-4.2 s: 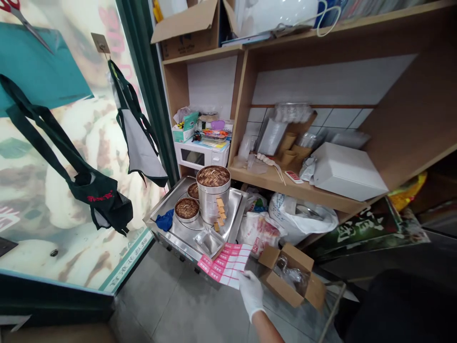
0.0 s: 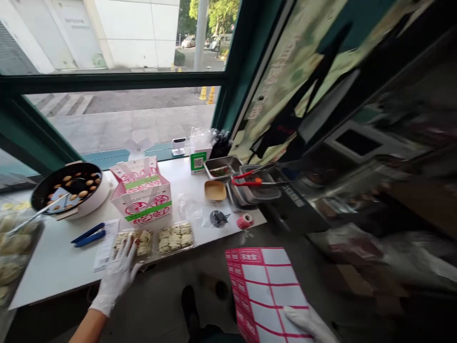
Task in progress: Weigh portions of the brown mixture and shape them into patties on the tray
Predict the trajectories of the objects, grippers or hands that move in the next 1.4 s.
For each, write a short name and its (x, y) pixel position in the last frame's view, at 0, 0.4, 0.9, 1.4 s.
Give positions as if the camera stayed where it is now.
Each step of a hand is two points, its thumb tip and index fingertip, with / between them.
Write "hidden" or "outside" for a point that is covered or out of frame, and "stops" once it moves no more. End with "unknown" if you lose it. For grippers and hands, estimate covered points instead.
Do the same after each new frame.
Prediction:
pink sticker sheet: hidden (262, 301) (269, 320) (273, 310)
left hand: (139, 258)/(139, 240) (240, 297)/(238, 270) (253, 302)/(260, 297) (258, 311)/(249, 283)

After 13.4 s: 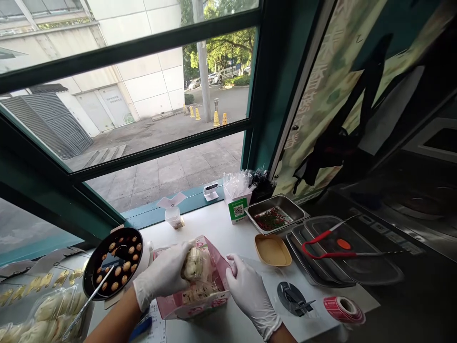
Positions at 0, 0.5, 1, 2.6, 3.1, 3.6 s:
clear plastic box of buns: (194, 264) (188, 267) (184, 270) hidden hidden hidden
pink and green paper bag: (199, 284) (193, 283) (189, 283) (186, 297) (189, 295) (187, 299)
blue stapler: (141, 328) (141, 328) (141, 328) (141, 328) (141, 328) (134, 310)
right hand: (231, 270)/(223, 260) (223, 272)/(216, 266) (223, 267)/(218, 256) (167, 295)/(160, 294) (174, 299)/(171, 305) (175, 292)/(174, 299)

